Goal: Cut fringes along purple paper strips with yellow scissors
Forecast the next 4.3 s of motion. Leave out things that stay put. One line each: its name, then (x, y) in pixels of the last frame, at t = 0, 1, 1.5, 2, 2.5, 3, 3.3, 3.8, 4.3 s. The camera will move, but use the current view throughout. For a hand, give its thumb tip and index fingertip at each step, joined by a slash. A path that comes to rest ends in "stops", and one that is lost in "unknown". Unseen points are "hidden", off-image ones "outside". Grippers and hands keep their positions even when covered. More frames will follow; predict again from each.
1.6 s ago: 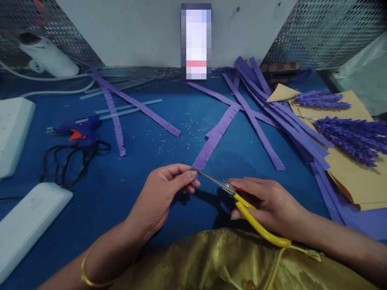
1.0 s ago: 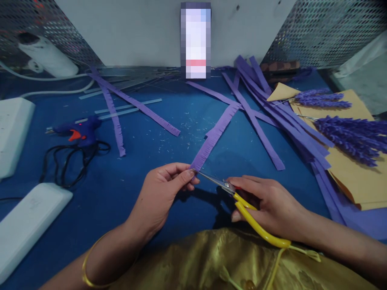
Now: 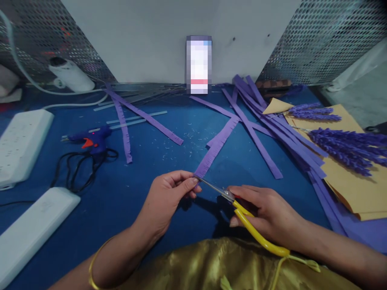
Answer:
yellow and red handled scissors: (237, 206) (238, 204) (264, 190) hidden hidden (248, 124) (238, 130) (259, 143) (239, 163)
fringed purple paper strip: (216, 147) (218, 146) (196, 113) hidden hidden (177, 200) (187, 194) (176, 199) (183, 192)
left hand: (201, 178)/(201, 182) (199, 175)/(198, 179) (167, 155)/(166, 158) unknown
right hand: (226, 222)/(226, 204) (227, 219)/(227, 204) (247, 208)/(239, 182) unknown

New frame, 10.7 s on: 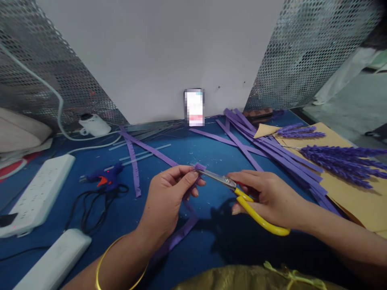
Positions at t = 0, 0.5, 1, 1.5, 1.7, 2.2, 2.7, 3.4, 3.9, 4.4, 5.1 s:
right hand: (228, 209)/(224, 187) (227, 210)/(227, 190) (231, 211)/(238, 205) (230, 210)/(230, 193) (229, 211)/(227, 189) (228, 212)/(226, 190) (229, 209)/(229, 191) (229, 209)/(228, 191) (234, 208)/(240, 205) (234, 212)/(232, 198) (232, 210)/(239, 204)

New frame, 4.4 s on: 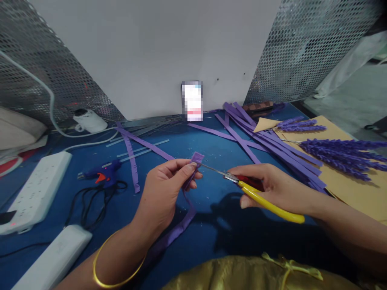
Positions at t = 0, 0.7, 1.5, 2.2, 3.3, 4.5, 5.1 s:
right hand: (233, 206)/(231, 193) (230, 204)/(237, 198) (237, 204)/(237, 200) (233, 201)/(239, 196) (230, 204)/(230, 192) (235, 203)/(237, 195) (231, 200)/(225, 181)

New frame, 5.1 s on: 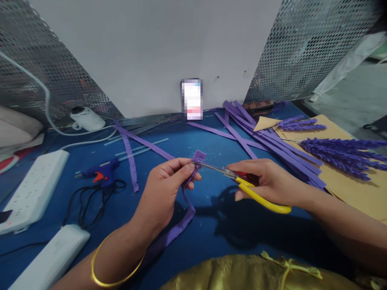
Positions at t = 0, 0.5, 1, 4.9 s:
yellow and red handled scissors: (242, 182) (241, 183) (246, 172) (268, 197)
fringed purple paper strip: (191, 212) (190, 213) (170, 207) (120, 150)
left hand: (199, 164)/(199, 167) (199, 162)/(198, 169) (203, 163)/(201, 169) (202, 188)/(206, 180)
right hand: (231, 200)/(225, 180) (228, 196)/(227, 186) (229, 181)/(231, 175) (259, 205)/(242, 195)

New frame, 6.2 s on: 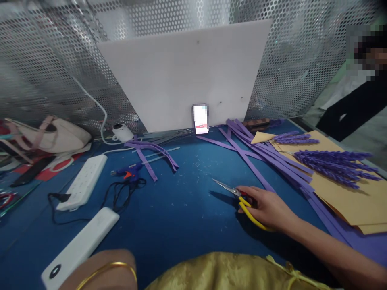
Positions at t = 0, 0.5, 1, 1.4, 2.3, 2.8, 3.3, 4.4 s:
plain purple paper strip: (246, 158) (246, 158) (246, 158) (246, 158) (246, 158) (244, 156) (250, 174) (192, 165)
right hand: (240, 208)/(235, 191) (241, 208)/(235, 191) (241, 206)/(237, 184) (246, 198)/(240, 183) (249, 208)/(244, 193) (245, 161)/(247, 155) (235, 162)/(234, 157) (220, 194)/(219, 193)

